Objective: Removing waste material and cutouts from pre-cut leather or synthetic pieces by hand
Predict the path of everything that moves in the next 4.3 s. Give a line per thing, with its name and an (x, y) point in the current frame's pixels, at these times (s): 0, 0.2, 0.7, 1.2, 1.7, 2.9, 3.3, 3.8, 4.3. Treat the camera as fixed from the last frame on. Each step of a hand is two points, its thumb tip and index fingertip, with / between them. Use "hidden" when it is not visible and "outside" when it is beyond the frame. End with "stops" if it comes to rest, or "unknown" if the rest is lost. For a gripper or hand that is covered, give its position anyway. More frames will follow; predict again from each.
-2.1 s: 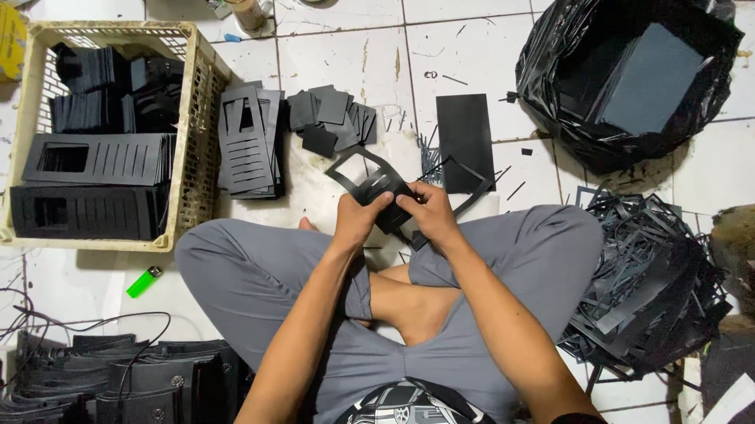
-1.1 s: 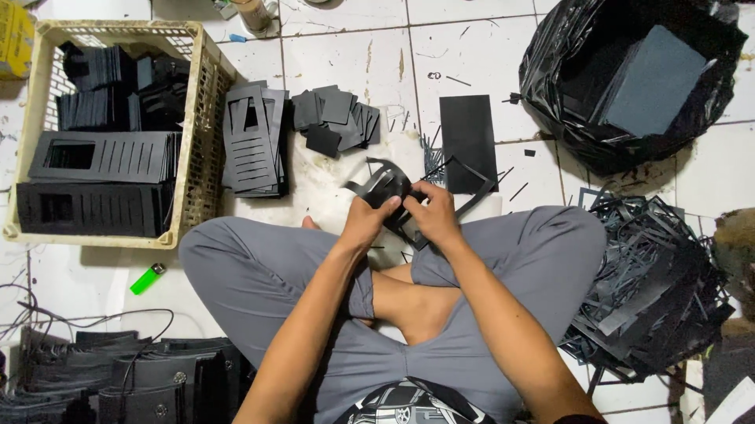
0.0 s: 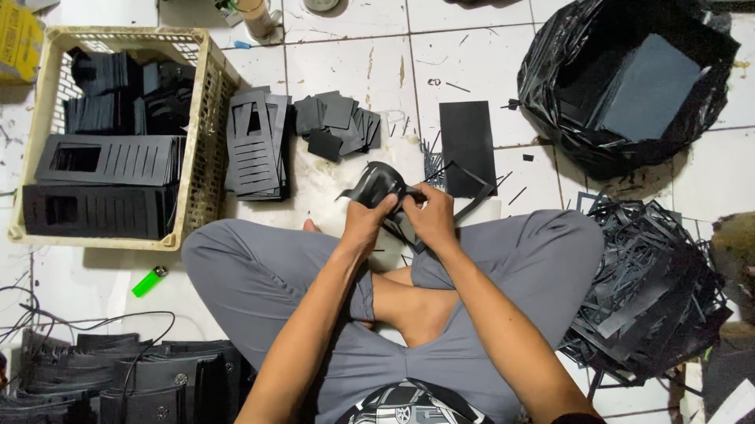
black slotted wallet panel: (377, 186) (382, 187) (381, 190) (379, 192) (380, 187) (388, 187) (392, 185) (394, 189) (393, 208)
left hand: (400, 195)/(390, 187) (381, 185)/(374, 182) (377, 183)/(379, 189) (373, 184)/(373, 189) (366, 176)/(372, 185) (381, 183)/(389, 192) (376, 180)/(382, 191) (379, 180)/(391, 193) (382, 185)/(388, 204)
right hand: (407, 200)/(406, 199) (409, 193)/(406, 196) (400, 202)/(405, 191) (401, 195)/(396, 196) (401, 196)/(407, 175) (394, 193)/(394, 187) (447, 176)/(445, 173) (407, 191)/(411, 165) (405, 188)/(404, 190)

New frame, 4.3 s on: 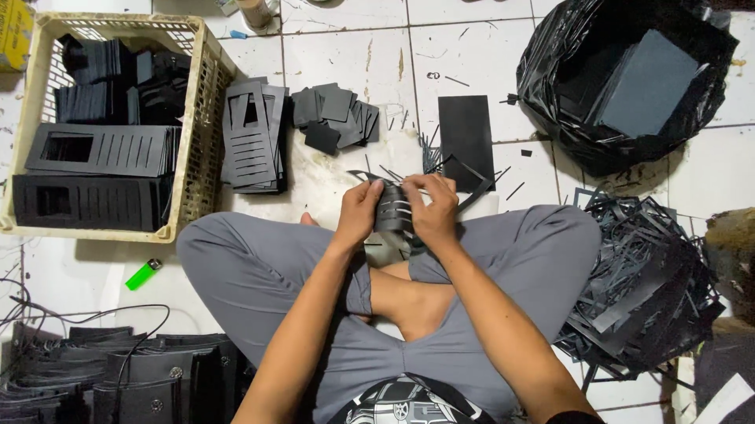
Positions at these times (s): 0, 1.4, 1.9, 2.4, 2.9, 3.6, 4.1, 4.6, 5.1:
black slotted wallet panel: (392, 205) (314, 164) (254, 127) (256, 136) stops
black slotted wallet panel: (466, 143) (466, 143) (466, 143) (466, 143) (466, 143) (466, 143) (475, 138) (478, 134) (390, 184)
black border offcut strip: (472, 198) (472, 198) (472, 198) (472, 182) (433, 211) stops
left hand: (381, 181)/(386, 201) (293, 151)/(282, 139) (267, 156)/(253, 144) (393, 204)/(400, 184) (393, 205)/(405, 192) (384, 182)/(393, 177) (381, 183)/(389, 178) (380, 185)/(388, 180) (366, 161)/(373, 162)
right hand: (404, 184)/(403, 186) (402, 220)/(394, 210) (451, 181)/(450, 173) (404, 226)/(403, 212) (440, 191)/(452, 172) (463, 172)/(503, 157) (502, 156)/(504, 152) (503, 150)/(507, 142) (426, 201)/(426, 181)

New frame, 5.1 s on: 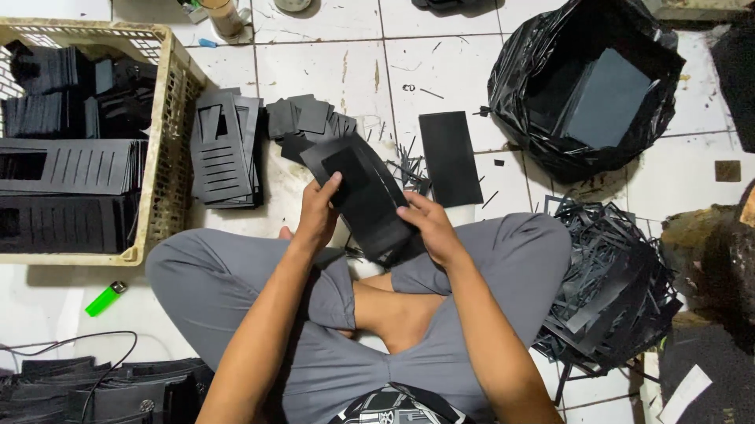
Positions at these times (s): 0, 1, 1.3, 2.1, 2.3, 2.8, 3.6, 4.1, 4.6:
black slotted wallet panel: (362, 196) (371, 232) (369, 225) (364, 242) (363, 240) (362, 246) (335, 169) (326, 163) (360, 195)
small black square cutout: hidden (351, 140) (321, 137) stops
black border offcut strip: hidden hidden hidden (397, 190) (432, 166) (413, 219) (431, 195) (440, 206) (440, 206)
left hand: (338, 173)/(345, 174) (358, 189)/(365, 203) (353, 180)/(367, 187) (372, 192)/(375, 197) (363, 187)/(365, 210) (350, 189)/(339, 188) (340, 180)/(340, 196) (324, 158)/(331, 163) (357, 188)/(357, 183)
right hand: (399, 212)/(399, 192) (362, 141)/(361, 152) (380, 162)/(384, 158) (389, 184)/(388, 182) (375, 200)/(374, 204) (380, 201)/(382, 213) (364, 206)/(373, 223) (372, 199)/(368, 194) (374, 203)/(374, 195)

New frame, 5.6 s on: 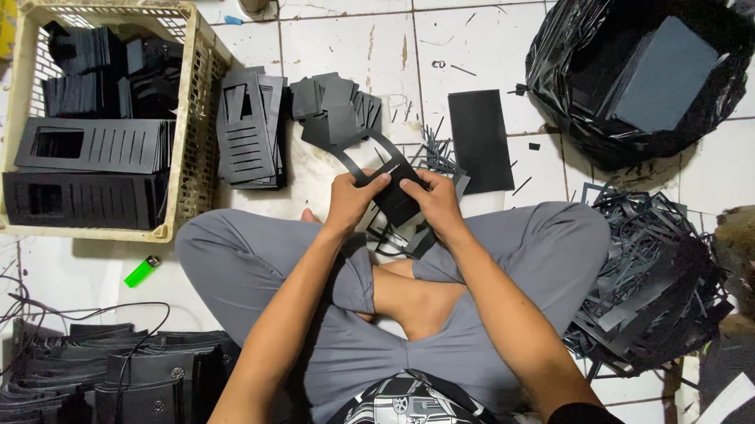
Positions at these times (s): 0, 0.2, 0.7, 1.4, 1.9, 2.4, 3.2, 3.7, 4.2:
left hand: (387, 179)/(383, 178) (390, 182)/(386, 180) (384, 177)/(384, 176) (384, 172)/(383, 173) (397, 184)/(392, 186) (390, 174)/(386, 176) (397, 185)/(394, 187) (397, 184)/(394, 190) (396, 180)/(387, 180)

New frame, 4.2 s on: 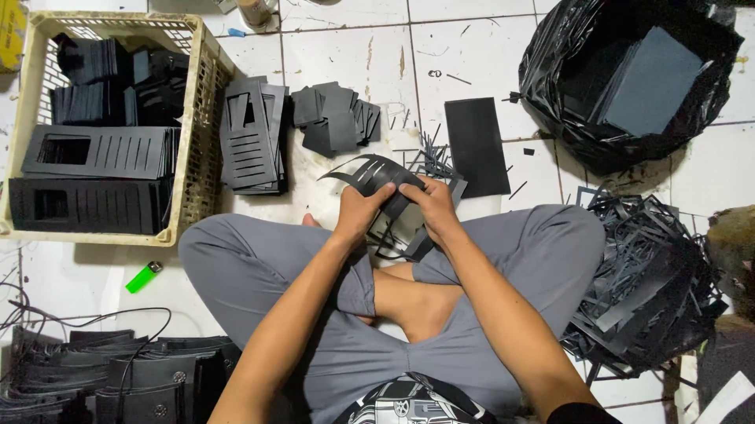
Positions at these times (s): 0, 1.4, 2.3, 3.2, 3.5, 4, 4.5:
black slotted wallet panel: (382, 178) (374, 178) (373, 172) (375, 169) (369, 163) (376, 178) (376, 175)
left hand: (395, 188)/(386, 188) (389, 190)/(383, 188) (377, 180)/(378, 180) (376, 183)/(381, 182) (373, 174)/(379, 174) (376, 171)/(373, 193) (377, 173)/(381, 180)
right hand: (401, 187)/(401, 188) (404, 192)/(400, 189) (403, 181)/(399, 180) (390, 189)/(391, 188) (437, 168)/(435, 161) (391, 187)/(388, 180) (437, 166)/(431, 166)

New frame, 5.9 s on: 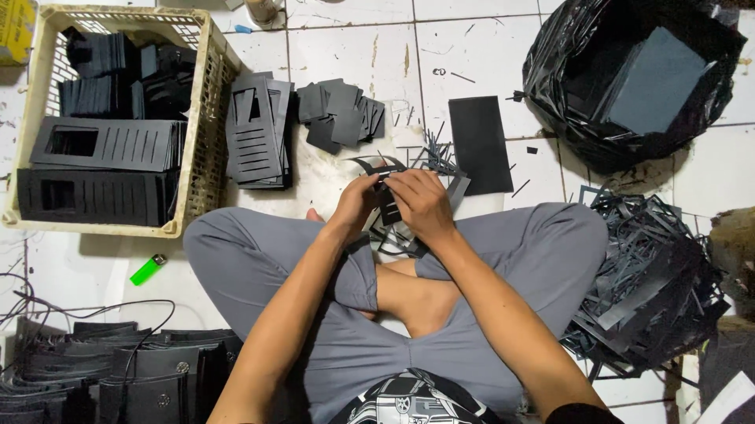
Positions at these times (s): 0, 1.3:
black slotted wallet panel: (386, 191) (380, 171)
right hand: (390, 186)/(385, 181) (426, 166)/(417, 170)

